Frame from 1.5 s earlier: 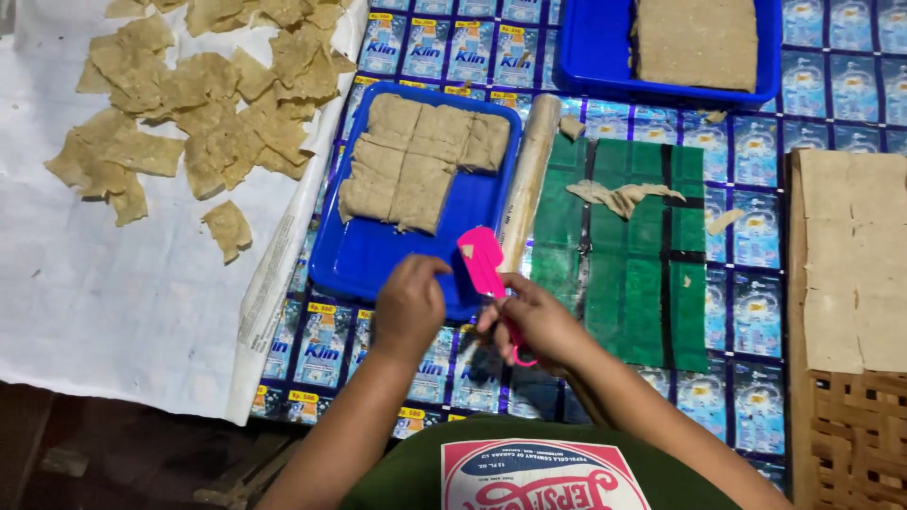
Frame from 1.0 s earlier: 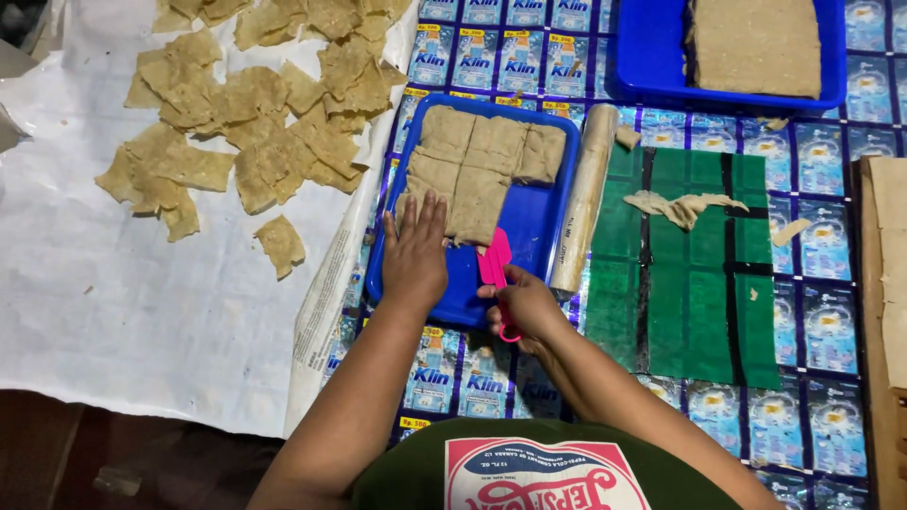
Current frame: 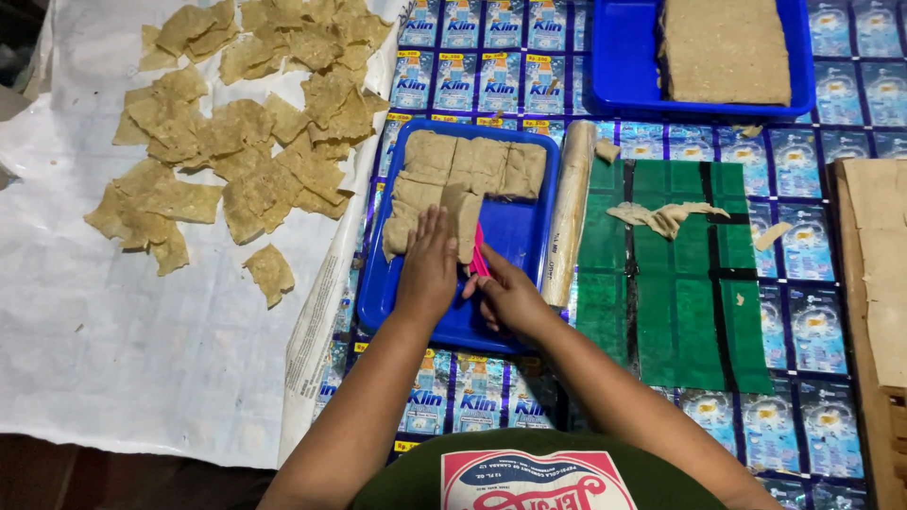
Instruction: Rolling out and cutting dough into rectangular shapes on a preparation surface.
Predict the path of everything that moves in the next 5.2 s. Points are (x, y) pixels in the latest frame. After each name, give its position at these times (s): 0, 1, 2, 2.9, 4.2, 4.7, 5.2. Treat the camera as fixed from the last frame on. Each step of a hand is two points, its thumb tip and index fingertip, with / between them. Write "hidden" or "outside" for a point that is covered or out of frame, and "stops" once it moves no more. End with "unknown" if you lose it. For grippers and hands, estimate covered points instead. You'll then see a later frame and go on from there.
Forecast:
pink plastic spatula: (480, 269) (716, 247) (823, 307) (841, 314) stops
plastic-wrapped rolling pin: (568, 213) (568, 213) (576, 181) (574, 193) (684, 185) (681, 191) (676, 195)
portion of beige dough: (462, 224) (654, 175) (688, 175) stops
left hand: (455, 242)/(445, 209) (657, 215)/(618, 161) (635, 217)/(632, 150) (573, 276)/(545, 235) (647, 168)/(629, 168) (630, 164)/(622, 170) (626, 162)/(607, 182)
right hand: (482, 281)/(481, 245) (712, 262)/(705, 255) (800, 346)/(811, 310) (737, 321)/(737, 289) (724, 170)/(733, 184) (723, 175)/(729, 192) (725, 169)/(729, 194)

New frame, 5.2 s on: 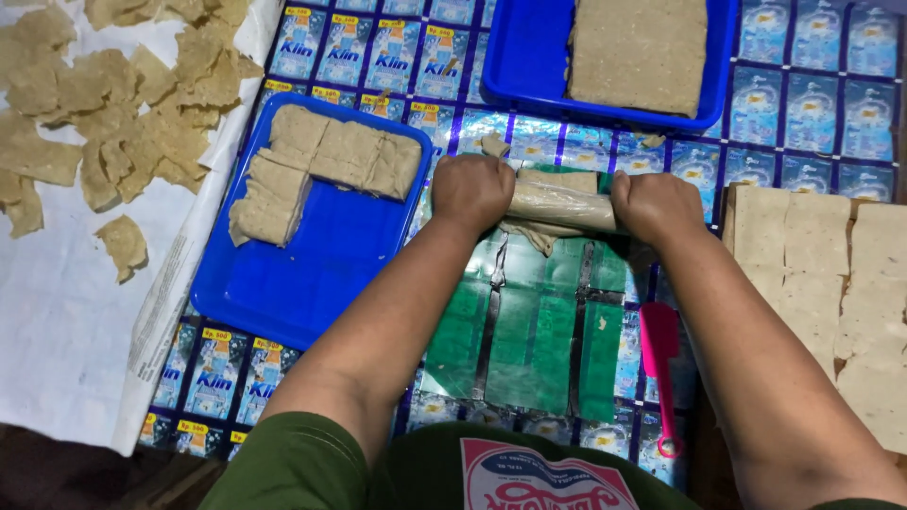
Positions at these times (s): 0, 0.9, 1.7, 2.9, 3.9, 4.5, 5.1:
plastic-wrapped rolling pin: (558, 205) (566, 213) (558, 220) (545, 235) (543, 234) (549, 266) (547, 239)
left hand: (504, 165)/(491, 183) (506, 164)/(499, 170) (495, 177)/(497, 146) (489, 209)/(481, 175) (491, 214)/(487, 180) (481, 277)/(492, 239) (507, 204)/(488, 170)
right hand: (620, 181)/(630, 207) (626, 187)/(640, 205) (622, 197)/(618, 161) (601, 216)/(615, 174) (599, 218)/(614, 179) (597, 283)/(627, 237) (589, 217)/(620, 184)

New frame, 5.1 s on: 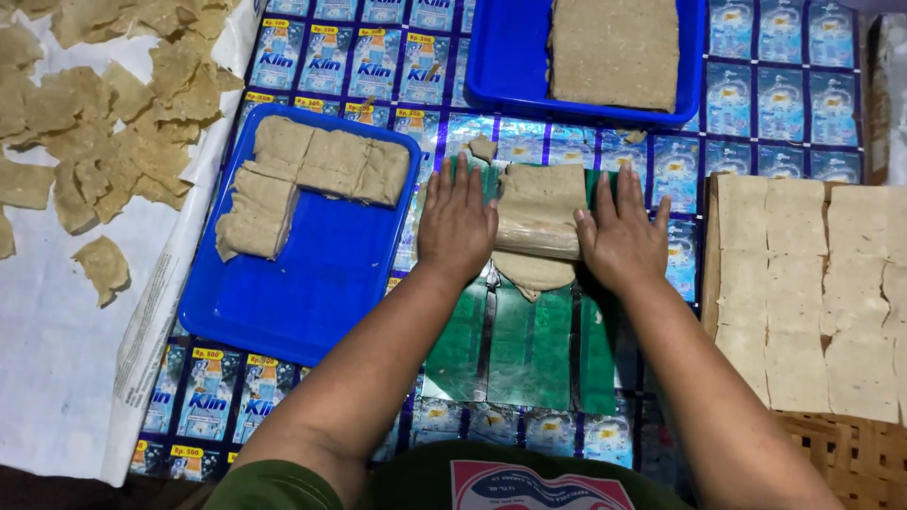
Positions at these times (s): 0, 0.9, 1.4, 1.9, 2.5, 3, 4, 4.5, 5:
plastic-wrapped rolling pin: (537, 235) (535, 244) (538, 275) (534, 229) (530, 237) (535, 282) (540, 227) (533, 239) (529, 274)
left hand: (495, 202)/(475, 169) (495, 242)/(485, 205) (489, 293)/(482, 250) (499, 193)/(485, 159) (488, 219)/(481, 191) (480, 297)/(483, 258) (494, 175)/(485, 137) (486, 206)/(480, 164) (483, 283)/(479, 243)
right hand: (577, 211)/(606, 177) (579, 232)/(604, 189) (572, 288)/(609, 244) (578, 200)/(601, 160) (573, 222)/(598, 186) (577, 295)/(605, 250) (584, 175)/(606, 134) (574, 203)/(594, 164) (572, 280)/(605, 236)

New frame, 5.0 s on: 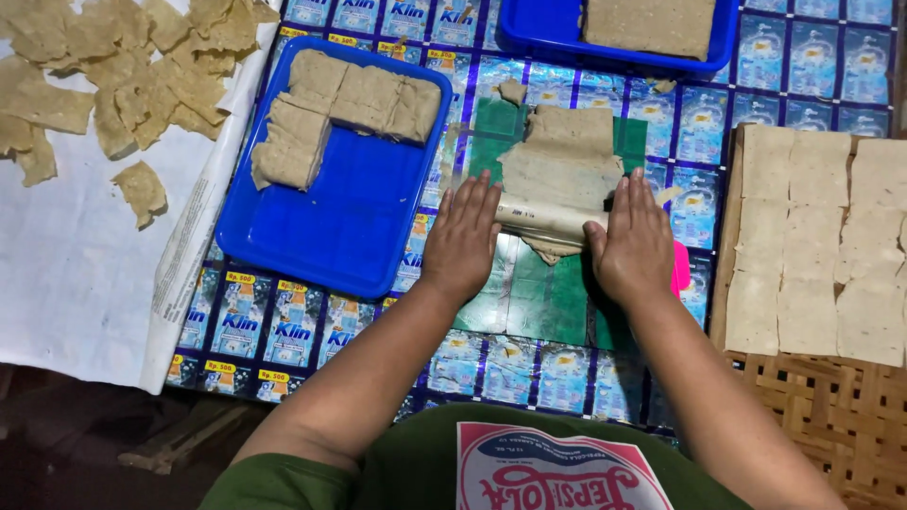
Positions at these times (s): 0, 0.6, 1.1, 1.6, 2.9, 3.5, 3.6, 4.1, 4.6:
pink plastic spatula: (682, 279) (682, 279) (682, 279) hidden (700, 292) (682, 238) (676, 233) (636, 228) (592, 216)
plastic-wrapped rolling pin: (547, 218) (550, 205) (560, 169) (549, 192) (469, 167) stops
left hand: (500, 225)/(498, 185) (516, 202)/(500, 157) (518, 111)/(507, 73) (509, 174)/(507, 134) (473, 249)/(480, 223) (470, 255)/(475, 219) stops
right hand: (590, 225)/(626, 182) (589, 197)/(622, 161) (608, 103)/(636, 64) (589, 167)/(612, 127) (673, 282)/(677, 261) (662, 231)/(662, 224) (654, 227)/(657, 223) (623, 226)/(623, 219) (582, 233)/(583, 216)

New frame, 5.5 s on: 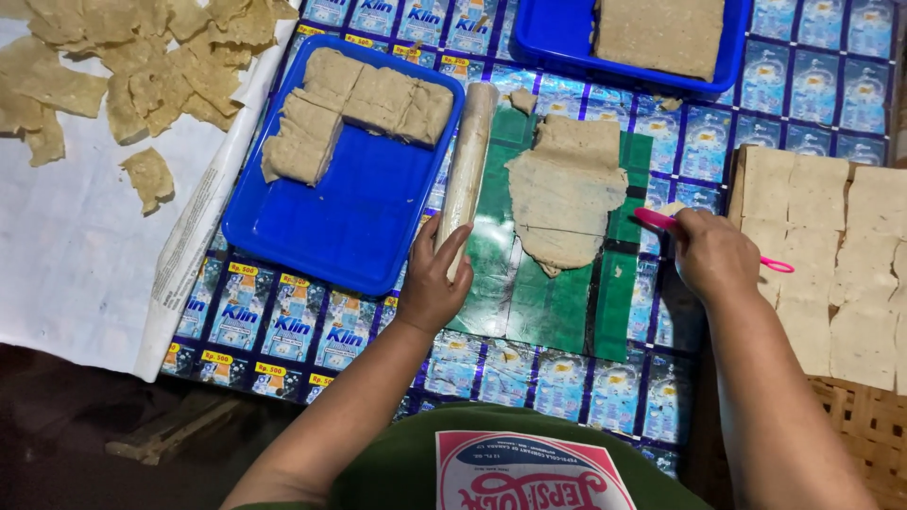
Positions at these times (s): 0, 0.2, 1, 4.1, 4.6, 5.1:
pink plastic spatula: (700, 238) (693, 218) (664, 195) (656, 281) (638, 288) (629, 296)
right hand: (679, 230)/(683, 230) (669, 215)/(678, 215) (635, 196)/(642, 193) (902, 488)/(899, 400) (632, 302)/(648, 268) (622, 295)/(635, 300)

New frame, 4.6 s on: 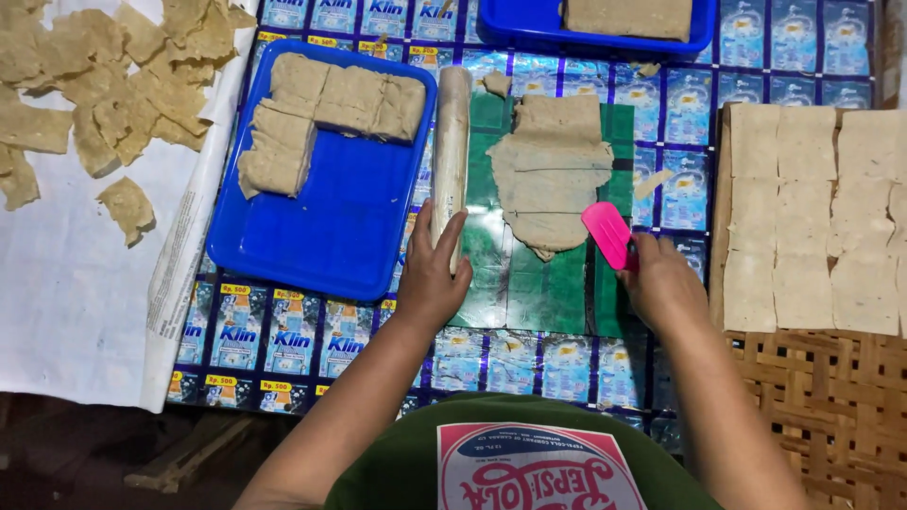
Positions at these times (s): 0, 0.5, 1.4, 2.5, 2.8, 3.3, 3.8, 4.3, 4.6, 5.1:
pink plastic spatula: (629, 262) (620, 272) (592, 234) (516, 245) (520, 218) (639, 224) (585, 180) (591, 178) (607, 181) (648, 184)
plastic-wrapped rolling pin: (451, 163) (445, 161) (439, 158) (433, 159) (433, 158) (438, 156) (442, 157) stops
right hand: (626, 277)/(638, 241) (614, 271)/(628, 275) (591, 227)/(602, 235) (514, 243)/(526, 249) (518, 215)/(531, 222) (629, 228)/(638, 220) (581, 185)/(585, 182) (590, 187)/(592, 181) (606, 187)/(606, 184) (643, 187)/(643, 180)

